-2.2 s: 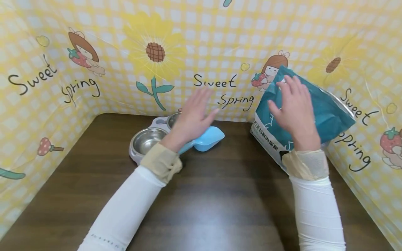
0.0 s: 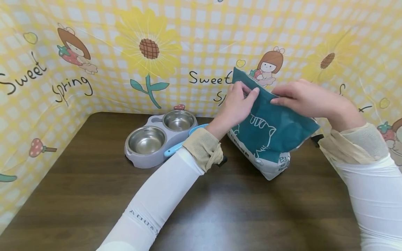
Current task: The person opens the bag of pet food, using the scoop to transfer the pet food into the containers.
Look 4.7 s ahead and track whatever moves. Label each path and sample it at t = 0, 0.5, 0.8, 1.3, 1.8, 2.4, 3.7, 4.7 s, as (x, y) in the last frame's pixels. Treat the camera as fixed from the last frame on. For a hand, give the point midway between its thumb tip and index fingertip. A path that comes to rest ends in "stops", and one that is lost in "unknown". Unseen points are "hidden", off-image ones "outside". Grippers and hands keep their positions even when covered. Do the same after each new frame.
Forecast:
left hand: (247, 92) (259, 98) (268, 106) (287, 113) (293, 111) (291, 109) (279, 108) (261, 97)
right hand: (264, 105) (275, 97) (283, 102) (285, 100) (288, 101) (291, 102) (290, 100) (275, 92)

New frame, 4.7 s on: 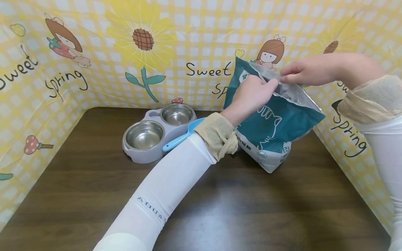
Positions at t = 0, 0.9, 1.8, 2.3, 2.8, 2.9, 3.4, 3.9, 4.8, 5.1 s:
teal and white pet food bag: (271, 118) (271, 117) (270, 116) (270, 116) (286, 112) (289, 110) (274, 119) (267, 121) (259, 126) (258, 128)
left hand: (260, 90) (257, 91) (247, 87) (244, 88) (250, 101) (251, 107) (231, 121) (227, 128) (219, 139) (219, 143)
right hand: (276, 83) (285, 79) (289, 75) (286, 78) (307, 67) (307, 69) (278, 92) (276, 124) (277, 140) (273, 142)

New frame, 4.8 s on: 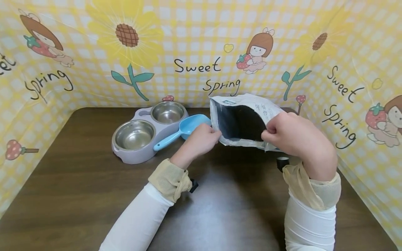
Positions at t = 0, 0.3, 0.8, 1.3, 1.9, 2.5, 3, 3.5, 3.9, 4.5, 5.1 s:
left hand: (210, 137) (210, 141) (210, 143) (211, 142) (184, 124) (171, 129) (172, 137) (172, 143) (171, 145) stops
right hand: (268, 136) (264, 139) (272, 131) (257, 130) (261, 128) stops

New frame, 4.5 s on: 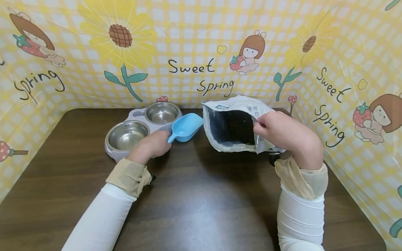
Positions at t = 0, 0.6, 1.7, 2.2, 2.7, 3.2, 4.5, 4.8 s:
light blue plastic scoop: (180, 130) (180, 130) (179, 131) (176, 131) (175, 129) (172, 124) (187, 133) (197, 133)
left hand: (162, 144) (164, 145) (163, 143) (162, 139) (160, 137) (153, 134) (162, 143) (173, 143)

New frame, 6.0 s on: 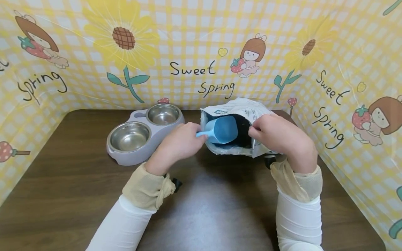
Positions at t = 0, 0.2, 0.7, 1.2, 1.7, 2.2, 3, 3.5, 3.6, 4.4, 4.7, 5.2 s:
light blue plastic scoop: (216, 131) (215, 132) (217, 134) (219, 133) (224, 135) (225, 135) (219, 130) (226, 138) (225, 138) (227, 135) (224, 132) (217, 129)
left hand: (197, 139) (199, 139) (200, 141) (202, 141) (207, 145) (209, 143) (204, 138) (209, 146) (209, 146) (207, 142) (200, 139) (191, 135)

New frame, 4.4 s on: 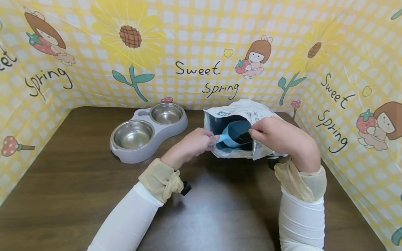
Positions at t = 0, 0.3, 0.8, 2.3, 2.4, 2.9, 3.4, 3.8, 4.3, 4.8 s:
teal and white pet food bag: (243, 129) (243, 129) (246, 128) (252, 128) stops
light blue plastic scoop: (231, 135) (227, 133) (221, 129) (211, 130) (211, 130) (200, 130) (170, 115) (159, 110) (151, 109) (151, 109)
left hand: (210, 142) (204, 139) (195, 134) (177, 133) (177, 133) (163, 133) (134, 123) (131, 118) stops
right hand: (249, 136) (250, 135) (255, 131) (270, 130) stops

